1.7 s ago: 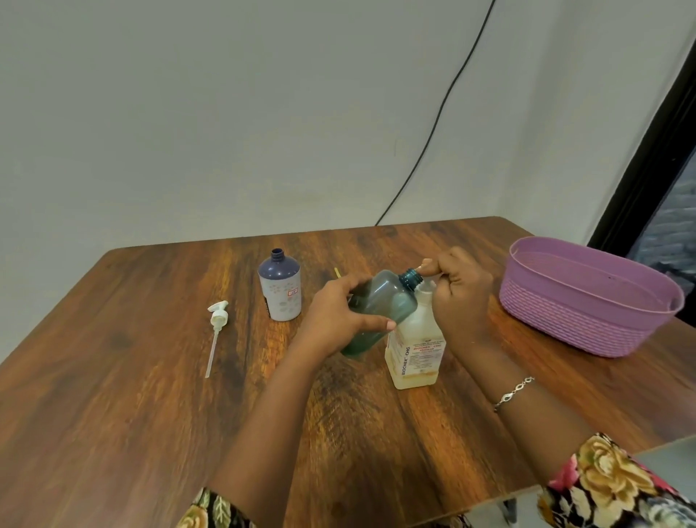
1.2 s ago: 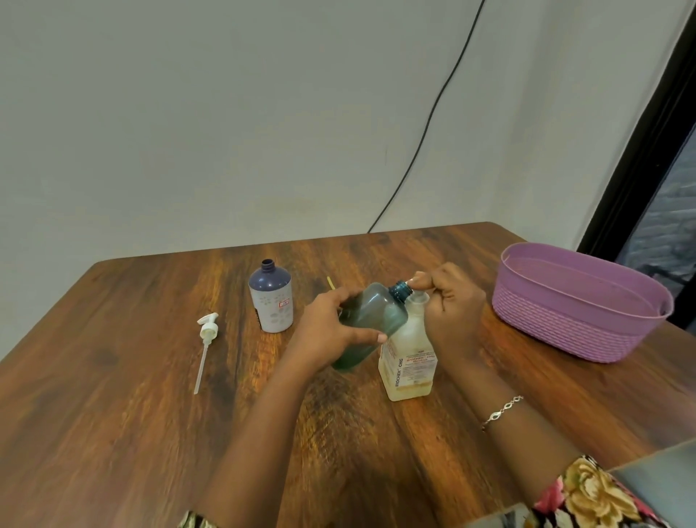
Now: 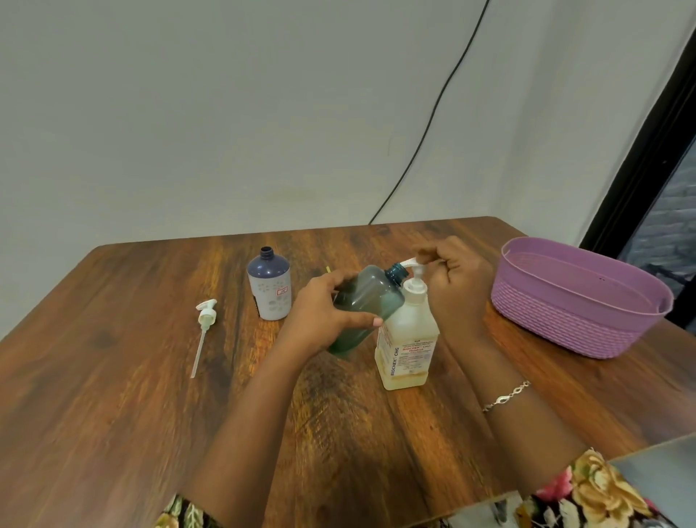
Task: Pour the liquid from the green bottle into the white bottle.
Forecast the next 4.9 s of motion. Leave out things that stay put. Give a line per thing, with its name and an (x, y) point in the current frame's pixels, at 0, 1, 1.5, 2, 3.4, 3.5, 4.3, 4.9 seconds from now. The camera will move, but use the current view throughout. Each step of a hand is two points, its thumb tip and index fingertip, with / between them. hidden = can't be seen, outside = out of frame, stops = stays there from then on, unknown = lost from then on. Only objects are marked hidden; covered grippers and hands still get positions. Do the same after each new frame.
right hand: (441, 255)/(414, 251) (431, 264)/(410, 266) (437, 273)/(411, 262) (433, 271)/(410, 265) (436, 274)/(414, 268) (433, 271)/(414, 265) (437, 253)/(413, 254) (436, 270)/(413, 262)

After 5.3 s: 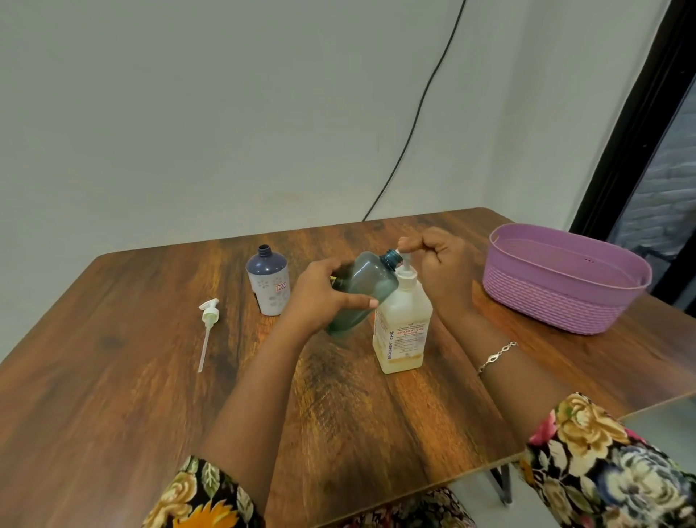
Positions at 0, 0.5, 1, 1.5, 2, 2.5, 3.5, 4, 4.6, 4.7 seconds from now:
right hand: (428, 245)/(403, 241) (424, 246)/(402, 244) (421, 247)/(400, 246) (424, 245)/(401, 243) (426, 257)/(403, 246) (425, 257)/(401, 252) (423, 261)/(401, 251) (423, 260)/(400, 251) (422, 250)/(402, 249) (427, 245)/(401, 241)

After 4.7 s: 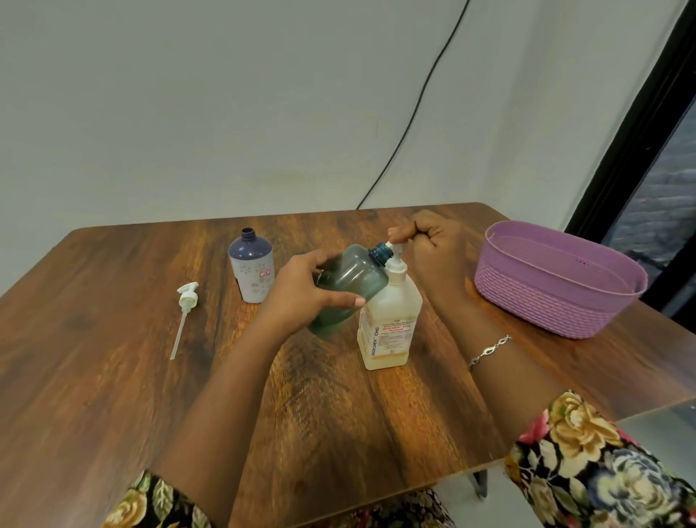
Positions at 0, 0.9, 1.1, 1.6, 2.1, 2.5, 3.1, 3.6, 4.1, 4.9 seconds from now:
right hand: (420, 236)/(393, 231) (413, 253)/(390, 244) (421, 239)/(395, 229) (422, 236)/(393, 228) (416, 236)/(393, 236) (416, 251)/(392, 245) (414, 252)/(392, 249) (418, 255)/(394, 248) (412, 242)/(392, 249) (419, 237)/(393, 241)

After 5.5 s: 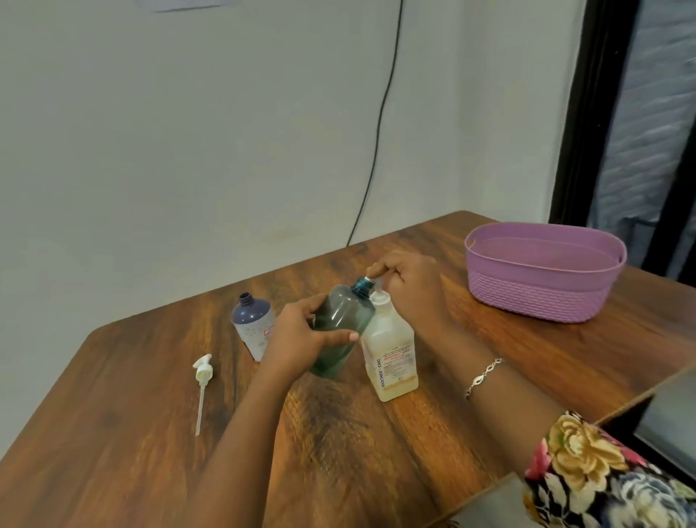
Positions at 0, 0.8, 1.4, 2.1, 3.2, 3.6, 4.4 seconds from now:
green translucent bottle: (340, 326) (342, 341) (341, 336) (339, 329) (341, 328) (341, 331) (340, 324)
left hand: (357, 332)/(337, 291) (359, 349)/(327, 302) (359, 345)/(326, 300) (359, 336)/(332, 291) (358, 333)/(333, 287) (359, 338)/(328, 290) (358, 335)/(327, 283)
right hand: (385, 266)/(369, 269) (387, 279)/(372, 287) (389, 285)/(370, 287) (385, 268)/(367, 274) (393, 267)/(371, 272) (392, 282)/(370, 281) (388, 271)/(370, 277)

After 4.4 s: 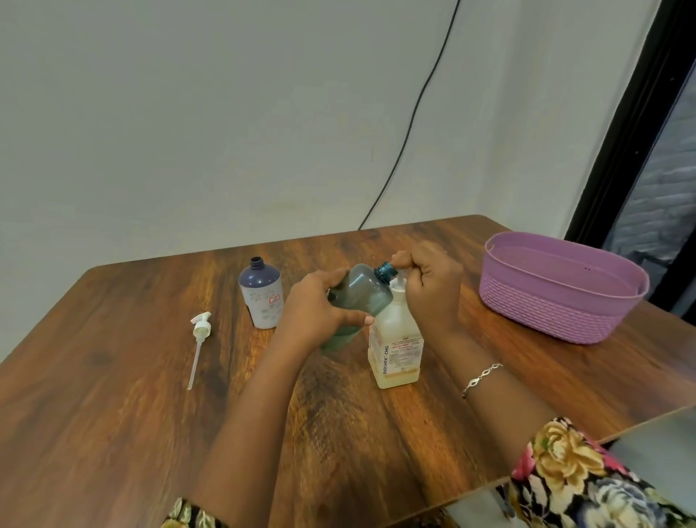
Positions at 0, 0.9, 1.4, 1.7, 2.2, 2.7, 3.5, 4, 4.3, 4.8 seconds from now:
right hand: (415, 258)/(395, 261) (419, 266)/(393, 256) (415, 272)/(393, 263) (416, 271)/(391, 264) (418, 267)/(392, 262) (417, 256)/(392, 259) (415, 277)/(394, 268) (413, 278)/(392, 266) (414, 260)/(391, 260) (422, 276)/(392, 257)

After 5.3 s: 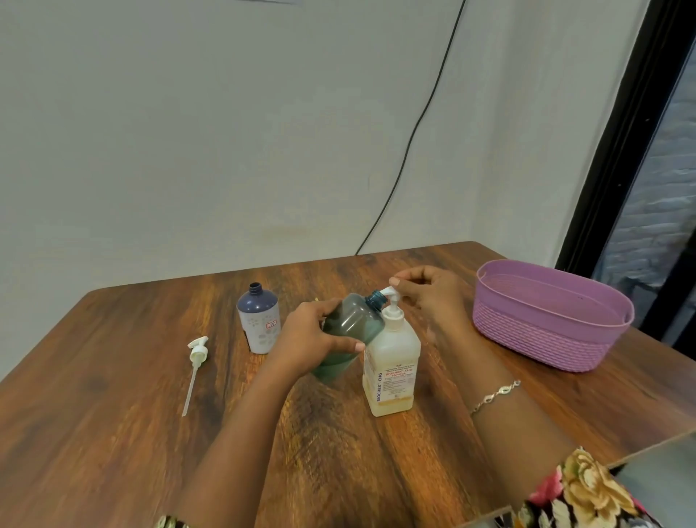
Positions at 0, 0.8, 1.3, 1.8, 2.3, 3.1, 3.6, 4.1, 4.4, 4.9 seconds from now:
right hand: (390, 282)/(393, 279) (387, 294)/(391, 290) (387, 292)/(392, 292) (388, 294)/(392, 292) (387, 293)/(392, 294) (385, 295)/(390, 295) (383, 295)/(389, 296) (374, 290)/(386, 294) (378, 282)/(389, 288) (376, 281)/(388, 288)

